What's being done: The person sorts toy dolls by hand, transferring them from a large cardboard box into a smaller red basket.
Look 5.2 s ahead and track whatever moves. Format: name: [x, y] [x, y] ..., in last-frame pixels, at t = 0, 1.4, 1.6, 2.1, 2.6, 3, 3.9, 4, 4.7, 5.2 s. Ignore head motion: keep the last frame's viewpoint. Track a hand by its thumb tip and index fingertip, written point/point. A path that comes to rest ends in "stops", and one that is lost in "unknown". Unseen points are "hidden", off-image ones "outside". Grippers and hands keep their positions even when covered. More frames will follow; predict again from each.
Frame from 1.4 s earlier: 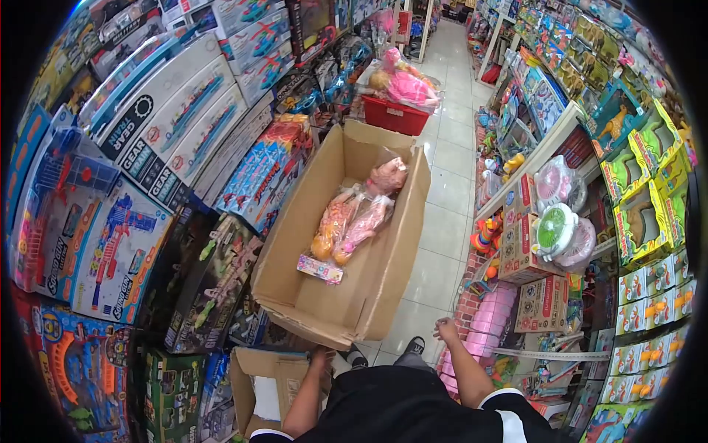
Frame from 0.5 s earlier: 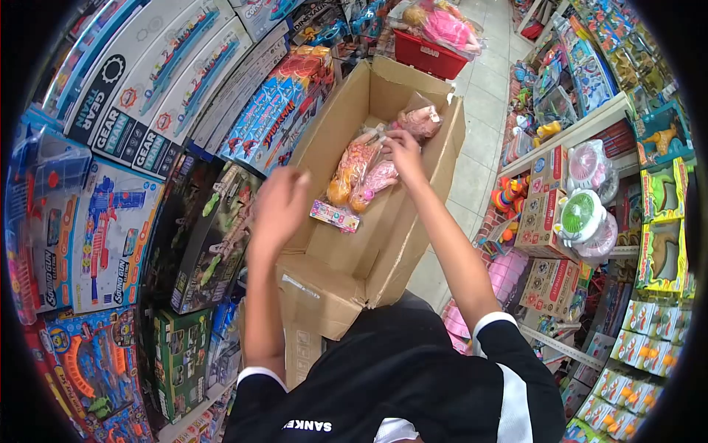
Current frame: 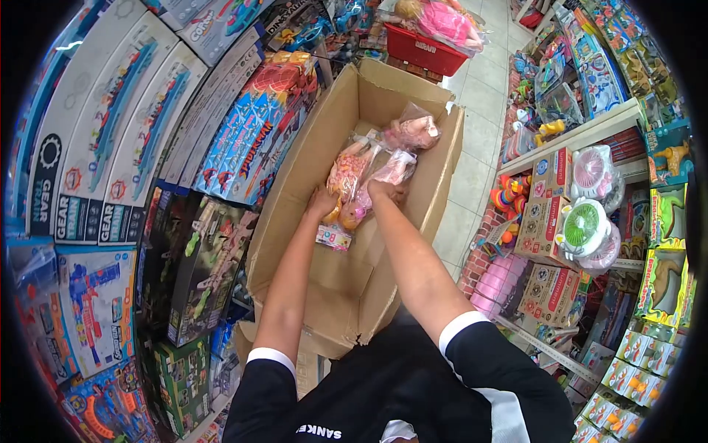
bagged doll in orange and pink floral dress: [346, 175] [337, 269] [421, 267] [491, 234] [498, 139] [493, 71] [463, 11] [458, 7] outside [434, 1]
bagged doll in pale pink dress: [382, 183] [535, 234] [555, 238] [569, 229] [576, 175] [573, 131] [524, 36] [515, 27] outside outside
left hand: [340, 192]/[323, 186] [318, 322]/[324, 311] [403, 321]/[402, 306] [486, 272]/[478, 258] [498, 158]/[493, 167] [498, 82]/[494, 88] [476, 16]/[469, 17] [471, 12]/[462, 12] [448, 1]/[434, 1] outside
right hand: [370, 180]/[404, 193] [556, 263]/[544, 256] [578, 257]/[570, 248] [584, 248]/[577, 241] [596, 190]/[588, 184] [593, 141]/[585, 136] [540, 36]/[539, 42] [530, 26]/[528, 31] outside outside

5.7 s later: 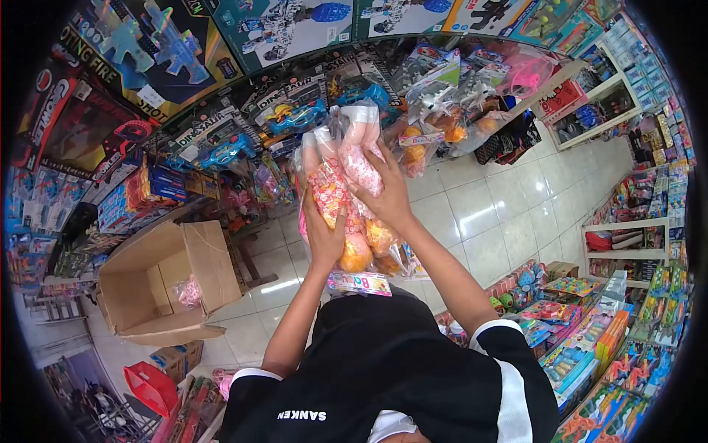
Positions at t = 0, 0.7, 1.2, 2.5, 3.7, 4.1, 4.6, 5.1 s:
left hand: [346, 208]/[311, 186] [344, 204]/[311, 183] [296, 230]/[276, 213] [290, 365]/[291, 368] [202, 361]/[204, 357] [109, 325]/[109, 320] [165, 279]/[165, 282] [183, 289]/[182, 293]
right hand: [355, 187]/[369, 150] [354, 180]/[367, 149] [427, 186]/[433, 170] [374, 309]/[377, 309] [294, 291]/[296, 290] [161, 246]/[163, 239] [208, 256]/[220, 249] [212, 269]/[221, 264]

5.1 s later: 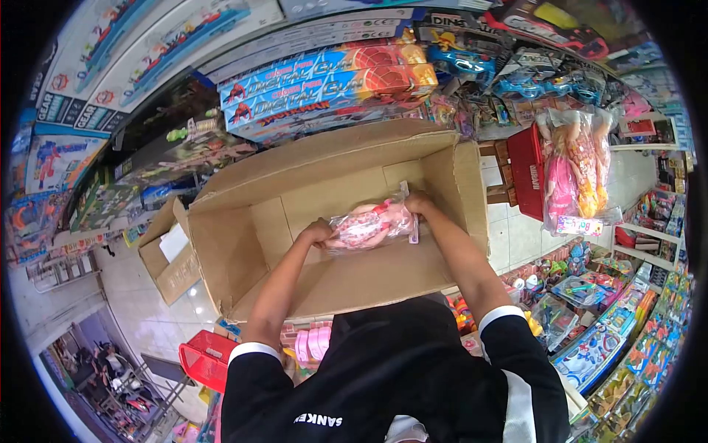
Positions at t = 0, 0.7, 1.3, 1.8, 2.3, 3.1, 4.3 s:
bagged baby doll in white floral dress with red collar: [368, 224] [522, 272] [588, 294] [618, 265] [628, 196] [612, 168] [560, 161]
left hand: [339, 230]/[327, 236] [447, 256]/[446, 251] [551, 286]/[551, 289] [580, 256]/[579, 247] [606, 189]/[600, 177] [603, 179]/[595, 152] [558, 156]/[543, 152]
right hand: [404, 204]/[407, 198] [565, 249]/[556, 243] [576, 310]/[570, 286] [611, 275]/[617, 266] [629, 220]/[640, 206] [618, 183]/[619, 171] [572, 163]/[566, 163]

